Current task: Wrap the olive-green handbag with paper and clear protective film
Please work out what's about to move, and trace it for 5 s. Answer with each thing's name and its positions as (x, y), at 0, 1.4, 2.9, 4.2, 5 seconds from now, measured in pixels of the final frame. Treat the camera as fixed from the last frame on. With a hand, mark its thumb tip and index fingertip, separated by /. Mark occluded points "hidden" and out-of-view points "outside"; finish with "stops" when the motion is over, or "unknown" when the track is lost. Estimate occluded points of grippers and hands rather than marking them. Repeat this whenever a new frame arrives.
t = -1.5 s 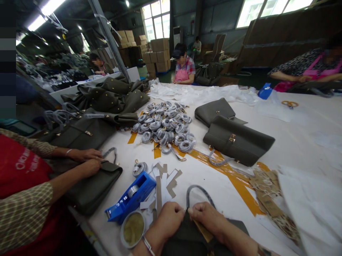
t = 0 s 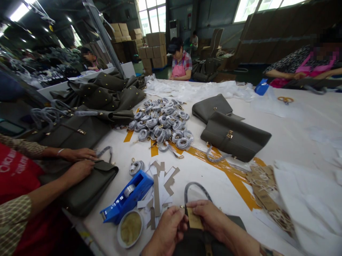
olive-green handbag with gold clasp: (206, 244) (210, 235) (201, 240) outside outside
small tan paper piece: (195, 219) (186, 195) (167, 192) stops
left hand: (186, 209)/(184, 215) (187, 195)/(193, 201) (191, 238)/(200, 217) outside outside
right hand: (191, 212)/(184, 210) (189, 201)/(190, 193) (221, 224)/(218, 211) outside outside

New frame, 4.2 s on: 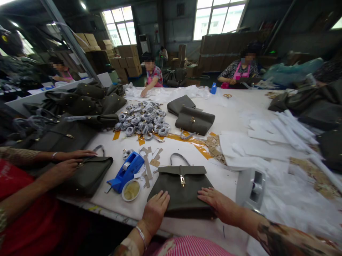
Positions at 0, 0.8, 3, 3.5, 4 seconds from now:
olive-green handbag with gold clasp: (182, 191) (184, 187) (172, 187) stops
left hand: (164, 204)/(170, 198) (190, 210)/(197, 201) (154, 207)/(157, 193) (148, 213)/(150, 208) (150, 200)/(152, 199)

